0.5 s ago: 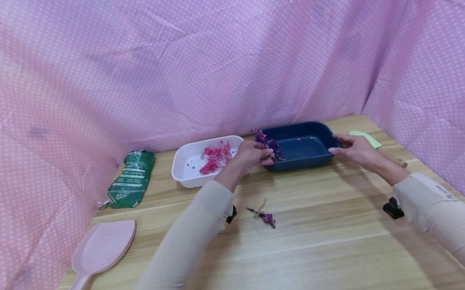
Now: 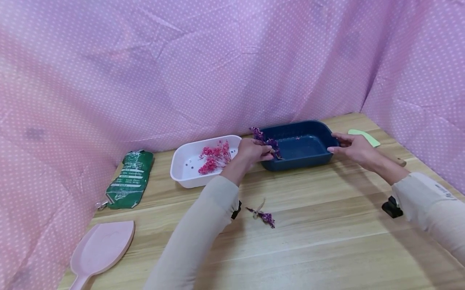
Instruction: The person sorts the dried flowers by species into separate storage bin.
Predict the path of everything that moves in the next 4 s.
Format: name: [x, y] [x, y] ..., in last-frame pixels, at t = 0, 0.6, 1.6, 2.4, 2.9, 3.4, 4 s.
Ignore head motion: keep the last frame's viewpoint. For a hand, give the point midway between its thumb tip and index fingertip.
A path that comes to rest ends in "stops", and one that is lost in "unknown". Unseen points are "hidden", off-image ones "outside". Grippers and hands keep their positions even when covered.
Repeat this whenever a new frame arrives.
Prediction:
purple dried flower sprig: [259, 136] [274, 147] [269, 146] [269, 146] [269, 146] [269, 146] hidden
purple dried flower sprig: [265, 217] [265, 217] [265, 217] [266, 213] [262, 193] [267, 170] [273, 143]
left hand: [270, 147] [272, 145] [255, 201] [260, 218] [261, 202] [267, 179] [273, 148]

